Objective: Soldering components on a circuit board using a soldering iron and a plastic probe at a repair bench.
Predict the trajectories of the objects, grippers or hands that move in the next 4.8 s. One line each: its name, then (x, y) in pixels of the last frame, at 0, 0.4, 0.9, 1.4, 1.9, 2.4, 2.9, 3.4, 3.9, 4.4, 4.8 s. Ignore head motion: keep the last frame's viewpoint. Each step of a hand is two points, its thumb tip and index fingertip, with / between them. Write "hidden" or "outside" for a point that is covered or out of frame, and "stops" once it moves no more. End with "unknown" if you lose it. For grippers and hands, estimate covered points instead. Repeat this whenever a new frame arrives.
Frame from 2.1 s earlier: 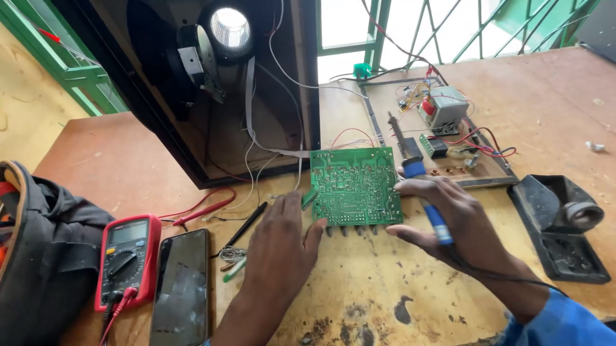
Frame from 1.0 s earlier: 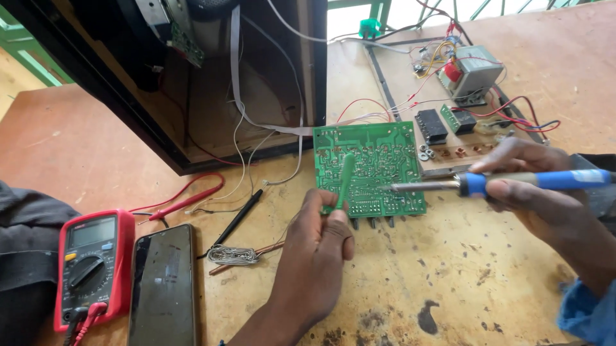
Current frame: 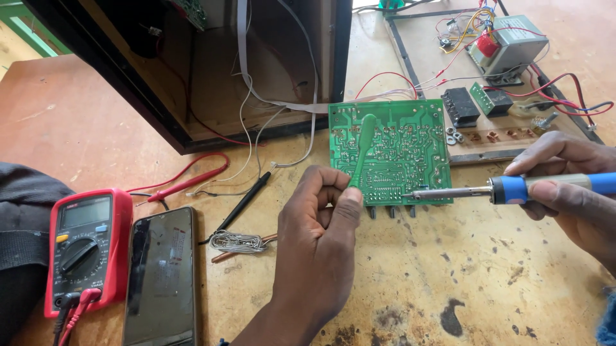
blue-handled soldering iron: (522, 189) (524, 188) (520, 187) (521, 187) (522, 188) (533, 188) (551, 171) (521, 186) (508, 191) (510, 195) (563, 176)
green toothbrush: (357, 175) (372, 185) (381, 194) (382, 198) (383, 199) (385, 223) (371, 274) (353, 261) (351, 246) (373, 212) (363, 245)
left hand: (353, 191)/(356, 194) (365, 198)/(371, 205) (376, 204)/(379, 222) (375, 209)/(379, 223) (373, 207)/(373, 216) (376, 231)/(372, 243) (362, 283)/(351, 294) (344, 272)/(336, 288) (344, 256)/(339, 273) (362, 224)/(356, 237) (348, 258)/(341, 272)
right hand: (536, 187)/(512, 171) (538, 185)/(511, 172) (532, 185)/(507, 171) (526, 188)/(508, 173) (527, 189)/(508, 174) (536, 191)/(516, 177) (569, 167)/(533, 154) (526, 183)/(492, 175) (510, 192)/(484, 177) (508, 193)/(479, 182) (561, 173)/(534, 163)

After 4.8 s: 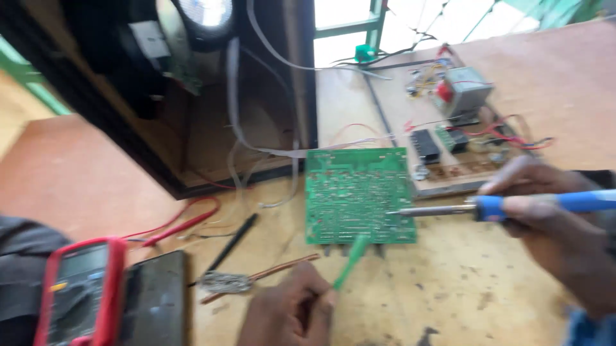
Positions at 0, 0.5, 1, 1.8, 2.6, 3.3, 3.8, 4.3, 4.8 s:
blue-handled soldering iron: (508, 207) (481, 220) (468, 225) (466, 227) (482, 214) (472, 225) (467, 225) (468, 226) (511, 209)
green toothbrush: (342, 279) (334, 273) (340, 247) (338, 251) (339, 287) (339, 242) (339, 242) (343, 247) (344, 298)
left hand: (329, 292)/(323, 307) (323, 286)/(313, 299) (330, 260)/(329, 267) (332, 260)/(327, 273) (328, 297)/(321, 311) (331, 255)/(333, 266) (333, 254)/(334, 265) (335, 258)/(334, 271) (336, 308)/(329, 321)
right hand: (505, 204)/(485, 196) (475, 214)/(456, 208) (462, 222)/(443, 215) (461, 227)/(443, 217) (492, 205)/(469, 201) (468, 216)/(454, 211) (468, 218)/(452, 212) (466, 219)/(456, 212) (521, 195)/(505, 195)

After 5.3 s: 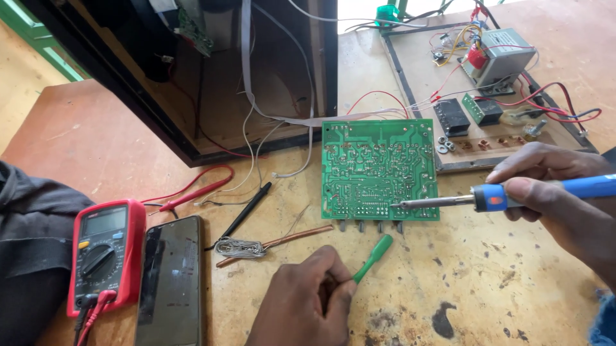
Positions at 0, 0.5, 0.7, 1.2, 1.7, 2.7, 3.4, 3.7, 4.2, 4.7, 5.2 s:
blue-handled soldering iron: (508, 196) (501, 201) (501, 202) (544, 184) (501, 201) (500, 202) (533, 182) (521, 187) (509, 191) (503, 193) (499, 194)
green toothbrush: (360, 275) (358, 236) (364, 232) (366, 266) (348, 272) (366, 234) (363, 270) (364, 279) (367, 204) stops
left hand: (350, 285)/(342, 293) (351, 246)/(345, 259) (357, 242)/(351, 254) (356, 276)/(349, 288) (338, 282)/(330, 296) (361, 243)/(353, 254) (354, 279)/(344, 294) (349, 291)/(346, 298) (360, 211)/(359, 224) stops
right hand: (511, 183)/(491, 179) (499, 189)/(486, 187) (498, 192)/(486, 188) (555, 168)/(537, 167) (499, 191)/(485, 186) (500, 194)/(489, 188) (542, 168)/(527, 168) (530, 170)/(516, 172) (505, 182)/(500, 179) (503, 185)/(497, 180) (500, 189)/(497, 182)

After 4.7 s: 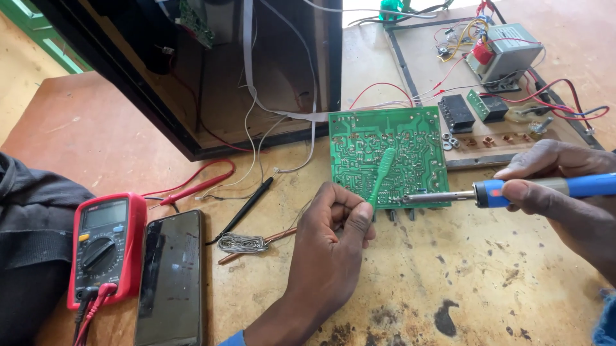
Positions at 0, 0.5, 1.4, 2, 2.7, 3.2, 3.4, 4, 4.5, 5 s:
blue-handled soldering iron: (508, 192) (503, 193) (541, 174) (506, 196) (533, 194) (519, 186) (507, 196) (504, 199) (565, 170) (511, 193)
green toothbrush: (373, 197) (374, 199) (374, 258) (351, 221) (370, 251) (364, 273) (352, 253) (373, 218) (368, 260) (368, 273)
left hand: (368, 205)/(366, 217) (366, 208)/(365, 219) (366, 271)/(358, 285) (345, 233)/(338, 247) (359, 262)/(351, 269) (352, 285)/(348, 296) (341, 264)/(331, 281) (367, 226)/(359, 238) (356, 270)/(348, 280) (356, 283)/(347, 293)
right hand: (508, 184)/(502, 179) (505, 188)/(502, 181) (550, 167)/(551, 158) (500, 187)/(494, 182) (531, 187)/(532, 181) (520, 178)/(509, 175) (504, 188)/(493, 183) (498, 193)/(499, 194) (573, 159)/(561, 166) (506, 184)/(497, 182)

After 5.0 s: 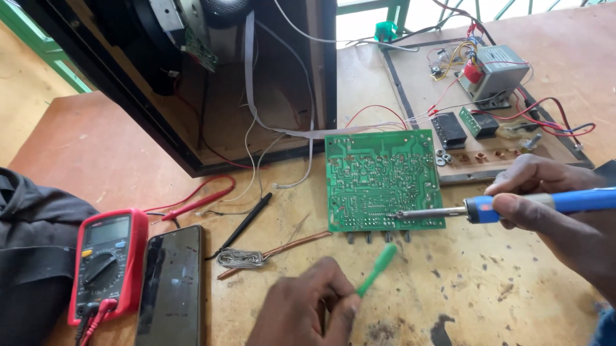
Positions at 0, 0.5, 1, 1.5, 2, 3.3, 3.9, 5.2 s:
blue-handled soldering iron: (502, 208) (499, 211) (496, 213) (522, 201) (497, 212) (489, 214) stops
green toothbrush: (364, 287) (356, 244) (364, 238) (368, 263) (338, 241) (351, 228) (368, 217) (353, 229)
left hand: (352, 298)/(344, 309) (349, 253)/(341, 267) (357, 247)/(348, 257) (355, 279)/(351, 281) (335, 253)/(325, 259) (366, 231)/(343, 224) (360, 221)/(355, 236) (346, 237)/(339, 248)
right hand: (497, 199)/(489, 197) (493, 201)/(484, 200) (490, 207)/(496, 206) (525, 191)/(521, 187) (493, 208)/(490, 201) (486, 207)/(483, 205) (492, 216)/(490, 211) (489, 214)/(487, 209)

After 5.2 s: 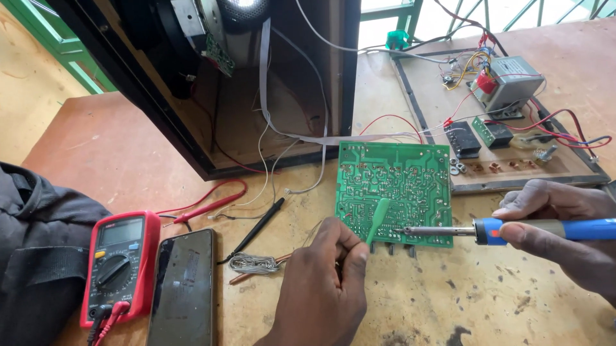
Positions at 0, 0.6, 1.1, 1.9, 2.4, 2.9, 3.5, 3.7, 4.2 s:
blue-handled soldering iron: (509, 231) (582, 197) (529, 221) (516, 227) (517, 229) (516, 224) (504, 230) stops
green toothbrush: (370, 240) (376, 285) (354, 283) (373, 233) (384, 236) (362, 266) (369, 230) (369, 229) (371, 243)
left hand: (362, 248)/(355, 259) (363, 295)/(354, 299) (369, 289)/(341, 293) (391, 243)/(363, 232) (377, 243)/(373, 252) (354, 276)/(349, 287) (362, 239)/(359, 244) (364, 239)/(361, 243) (364, 253)/(361, 259)
right hand: (506, 228)/(504, 222) (600, 189)/(591, 187) (536, 212)/(524, 208) (511, 216)/(507, 217) (513, 223)/(513, 221) (511, 219)/(502, 210) (501, 229)/(494, 217) (500, 227)/(494, 217) (497, 231)/(493, 220)

